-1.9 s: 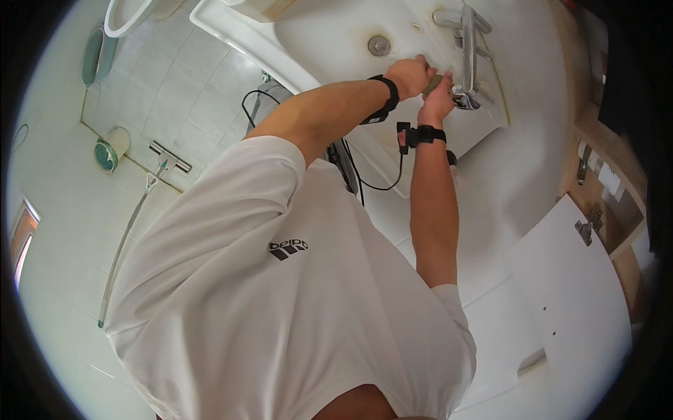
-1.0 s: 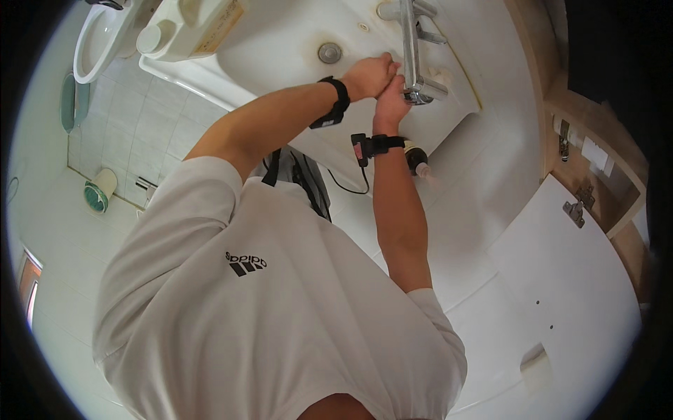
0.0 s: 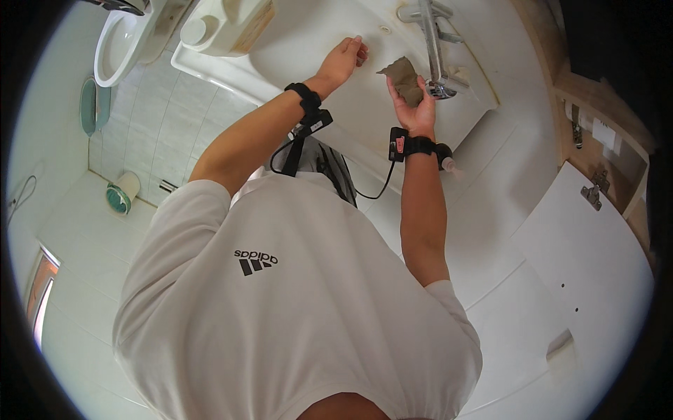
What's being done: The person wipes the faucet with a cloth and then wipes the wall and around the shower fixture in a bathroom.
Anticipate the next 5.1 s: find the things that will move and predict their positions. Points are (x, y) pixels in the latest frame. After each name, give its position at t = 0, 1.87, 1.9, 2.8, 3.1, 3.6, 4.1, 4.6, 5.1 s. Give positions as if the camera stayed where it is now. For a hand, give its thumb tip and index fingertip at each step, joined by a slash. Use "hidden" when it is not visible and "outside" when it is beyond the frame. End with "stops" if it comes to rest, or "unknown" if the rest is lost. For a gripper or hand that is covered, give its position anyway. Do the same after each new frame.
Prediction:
left hand: (359, 37)/(367, 50) (313, 50)/(325, 63) (312, 50)/(324, 63) (407, 75)/(399, 68) (387, 62)/(385, 58) (387, 64)/(385, 59) (388, 57)/(385, 59) (385, 63)/(389, 66) (383, 67)/(386, 69)
right hand: (421, 79)/(415, 73) (423, 65)/(421, 76) (424, 65)/(422, 76) (418, 76)/(420, 75) (416, 76)/(419, 79) (434, 76)/(428, 71) (429, 66)/(429, 72) (413, 60)/(416, 66) (421, 61)/(416, 69)

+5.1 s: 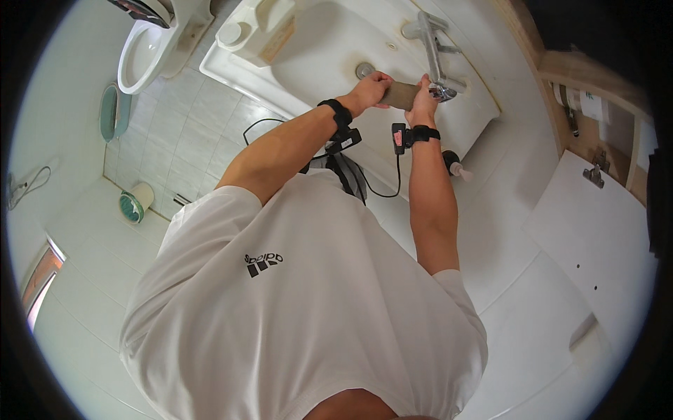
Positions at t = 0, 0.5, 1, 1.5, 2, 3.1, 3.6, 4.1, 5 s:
small brown cloth: (400, 96) (422, 103) (427, 109) (423, 111) (412, 104) (414, 96) (417, 102) (426, 108) (426, 109)
left hand: (391, 81)/(394, 83) (423, 88)/(410, 84) (430, 94)/(422, 88) (431, 101)/(419, 90) (414, 82)/(413, 86) (409, 79)/(409, 81) (413, 89)/(413, 91) (431, 89)/(420, 83) (434, 94)/(432, 87)
right hand: (426, 75)/(421, 83) (436, 98)/(430, 92) (440, 102)/(432, 101) (443, 106)/(430, 103) (423, 85)/(418, 87) (428, 73)/(429, 81) (426, 80)/(428, 90) (433, 101)/(429, 92) (429, 101)/(433, 104)

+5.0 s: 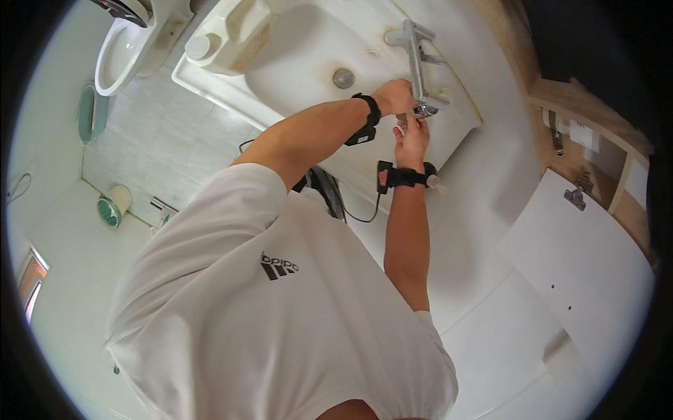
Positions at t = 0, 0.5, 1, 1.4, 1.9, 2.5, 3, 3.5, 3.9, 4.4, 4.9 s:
small brown cloth: (404, 120) (405, 123) (396, 123) (396, 107) (402, 110) (392, 117) (397, 114) (383, 92) (391, 97) (390, 95) (403, 105)
left hand: (414, 105)/(412, 97) (413, 114)/(412, 111) (380, 80)/(376, 83) (349, 72)/(351, 78) (344, 82)/(346, 84) (360, 101)/(360, 101) (389, 103)/(387, 97) (371, 84)/(374, 78) (380, 92)/(379, 90) (378, 99)/(377, 91) (393, 101)/(396, 93)
right hand: (408, 112)/(412, 114) (419, 112)/(412, 102) (394, 104)/(398, 103) (390, 94)/(398, 91) (403, 91)/(406, 97) (393, 97)/(395, 101) (412, 111)/(407, 111) (404, 100)/(410, 96) (420, 110)/(418, 102) (409, 105)/(414, 101) (426, 119)/(434, 113)

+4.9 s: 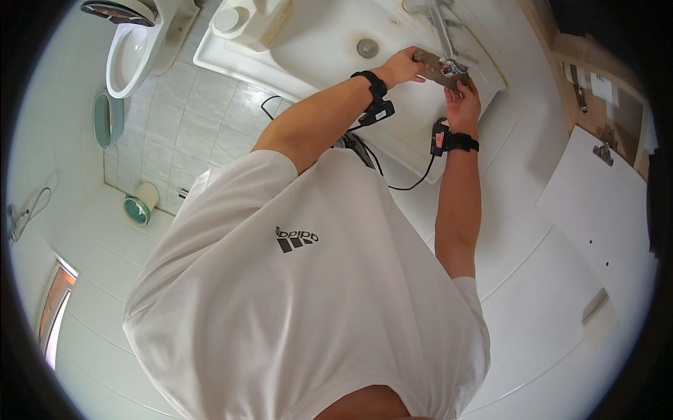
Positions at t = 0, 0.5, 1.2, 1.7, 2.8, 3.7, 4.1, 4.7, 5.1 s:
small brown cloth: (436, 70) (424, 59) (413, 71) (401, 64) (400, 76) (388, 88) (409, 80) (409, 78) (417, 88)
left hand: (427, 67)/(429, 59) (420, 50)/(416, 47) (428, 61)/(414, 63) (416, 58)/(405, 63) (408, 70)/(397, 62) (344, 57)/(354, 57) (339, 52)/(349, 55) (334, 43)/(343, 43) (335, 42)/(344, 44)
right hand: (459, 83)/(465, 77) (451, 76)/(451, 69) (482, 31)/(466, 26) (509, 58)/(495, 51) (418, 65)/(404, 63) (410, 73)/(413, 69) (425, 70)/(420, 73) (425, 65)/(415, 64) (426, 77)/(422, 73)

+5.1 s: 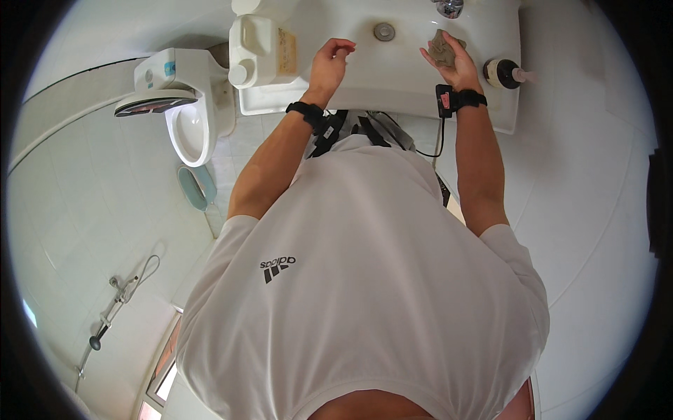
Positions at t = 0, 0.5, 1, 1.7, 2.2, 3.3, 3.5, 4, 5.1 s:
small brown cloth: (443, 49) (442, 48) (431, 48) (416, 53) (403, 39) (313, 149) (295, 190) (298, 235) (225, 250)
left hand: (343, 49)/(352, 46) (346, 48)/(358, 45) (343, 50)/(355, 48) (337, 58)/(348, 56) (333, 58)/(346, 57) (284, 170)/(291, 163) (288, 195)/(292, 186) (279, 233)/(282, 228) (215, 252)/(217, 238)
right hand: (443, 35)/(439, 33) (442, 27)/(436, 23) (423, 21)/(424, 33) (415, 32)/(416, 40) (400, 32)/(399, 27) (305, 154)/(310, 141) (288, 195)/(293, 181) (295, 237)/(301, 225) (228, 251)/(233, 241)

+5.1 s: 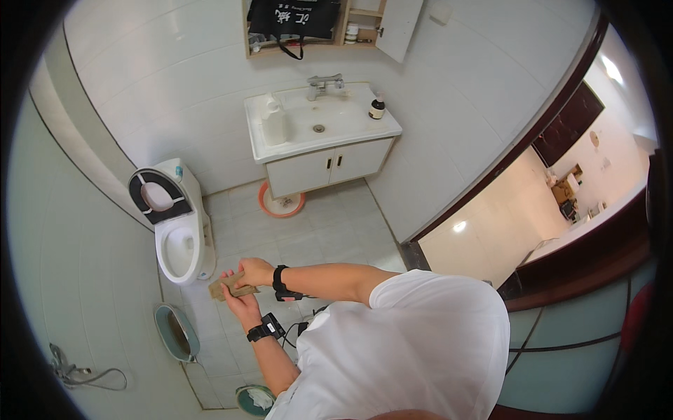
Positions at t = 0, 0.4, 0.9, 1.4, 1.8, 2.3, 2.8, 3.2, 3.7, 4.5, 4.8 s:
small brown cloth: (231, 287) (219, 293) (203, 301) (210, 326) (188, 358) (164, 348) (164, 351) (170, 385) (157, 375) (150, 322) (180, 383)
left hand: (220, 286)/(223, 274) (221, 281)/(221, 267) (201, 305)/(196, 288) (203, 336)/(195, 323) (182, 372)/(172, 356) (163, 360)/(156, 348) (161, 375)/(160, 371) (155, 400)/(151, 386) (153, 393)/(151, 381) (140, 409)/(137, 402) outside
right hand: (236, 283)/(243, 272) (218, 263)/(213, 276) (207, 279)/(208, 294) (194, 311)/(202, 321) (170, 339)/(169, 343) (157, 346)/(153, 345) (148, 348)/(157, 358) (152, 384)/(157, 391) (146, 372)/(151, 378) (139, 322)/(144, 322) (177, 390)/(182, 387)

